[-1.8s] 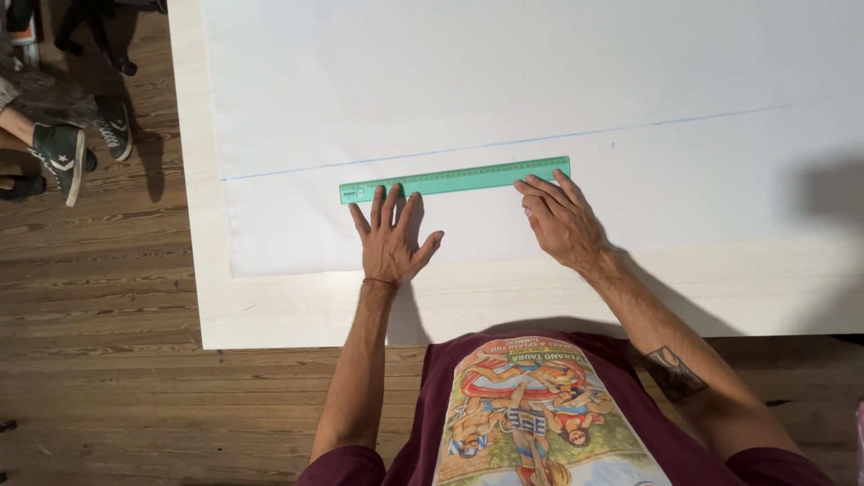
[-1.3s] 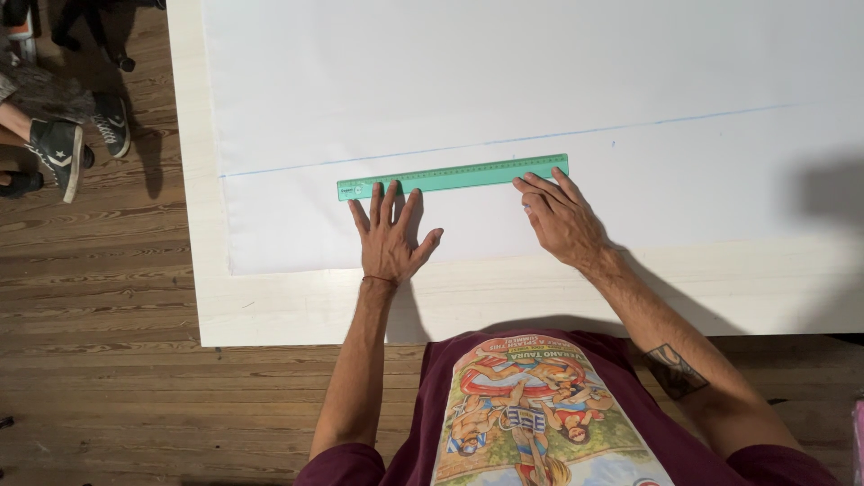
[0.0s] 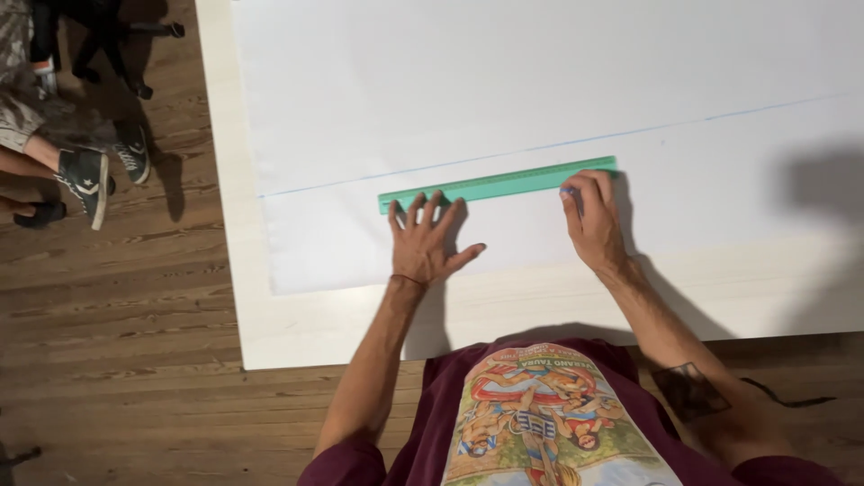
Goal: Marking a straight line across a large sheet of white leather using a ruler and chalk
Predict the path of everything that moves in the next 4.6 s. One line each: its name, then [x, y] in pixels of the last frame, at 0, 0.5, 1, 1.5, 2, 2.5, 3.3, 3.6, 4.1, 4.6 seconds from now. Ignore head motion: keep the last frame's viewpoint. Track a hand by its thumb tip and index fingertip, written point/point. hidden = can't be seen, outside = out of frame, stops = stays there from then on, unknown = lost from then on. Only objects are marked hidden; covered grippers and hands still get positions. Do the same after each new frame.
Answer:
green plastic ruler: [497, 185] [485, 191] [483, 189] [482, 191] [480, 191] [474, 192] stops
small blue chalk: [570, 193] [474, 175] [472, 173] [451, 173] [429, 174] [407, 174] [384, 183] hidden hidden hidden
left hand: [482, 249]/[461, 201] [474, 256]/[459, 205] [475, 254]/[459, 203] [474, 255]/[459, 205] [471, 256]/[458, 204] [467, 262]/[450, 206] stops
right hand: [563, 194]/[563, 186] [476, 177]/[475, 167] [472, 177]/[472, 171] [470, 177]/[473, 171] [470, 176]/[471, 172] [408, 181]/[407, 166] [381, 194]/[388, 186] stops

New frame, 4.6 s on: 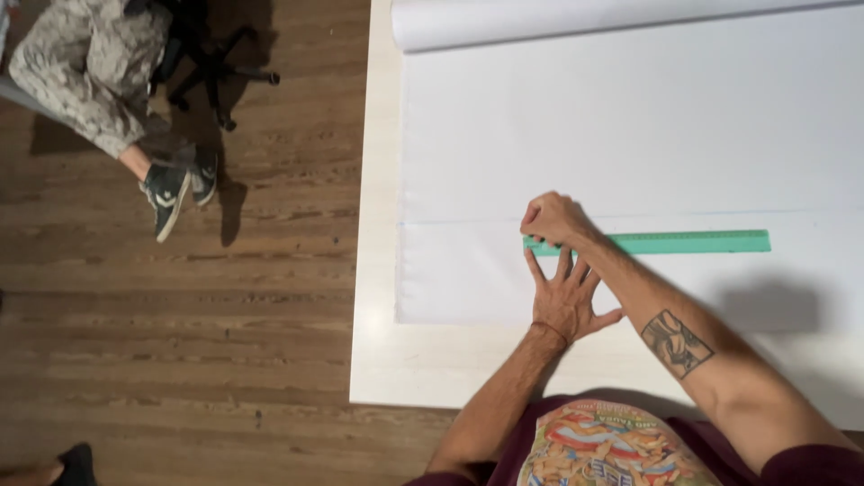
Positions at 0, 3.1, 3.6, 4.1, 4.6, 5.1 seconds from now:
green plastic ruler: [647, 243] [681, 241] [681, 241] [681, 241] [681, 241] [649, 241]
small blue chalk: hidden hidden hidden hidden [714, 250] [613, 261]
right hand: [524, 233]/[525, 228] outside unknown

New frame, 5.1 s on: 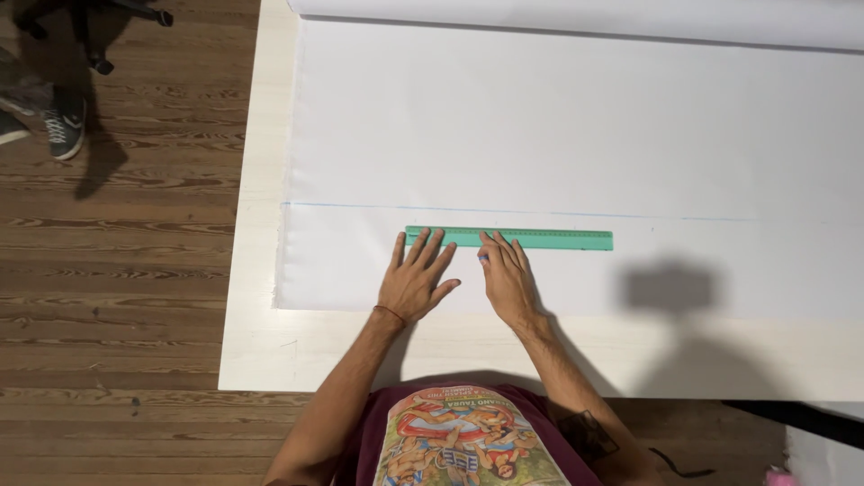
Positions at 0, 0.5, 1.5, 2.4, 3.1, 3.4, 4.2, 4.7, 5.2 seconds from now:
green plastic ruler: [509, 239] [412, 232] [425, 228] [428, 228] [419, 230] stops
small blue chalk: [482, 255] [439, 258] [433, 256] [436, 255] [332, 213] [337, 218] hidden hidden [335, 206]
left hand: [462, 281]/[456, 244] [377, 277]/[362, 239] [402, 282]/[393, 241] stops
right hand: [479, 261]/[481, 257] [436, 261]/[436, 260] [430, 257]/[432, 255] [434, 255]/[435, 254] [329, 220]/[333, 214] [333, 221]/[340, 213] [334, 221]/[339, 215] [331, 218]/[335, 214] [338, 199]/[337, 193]

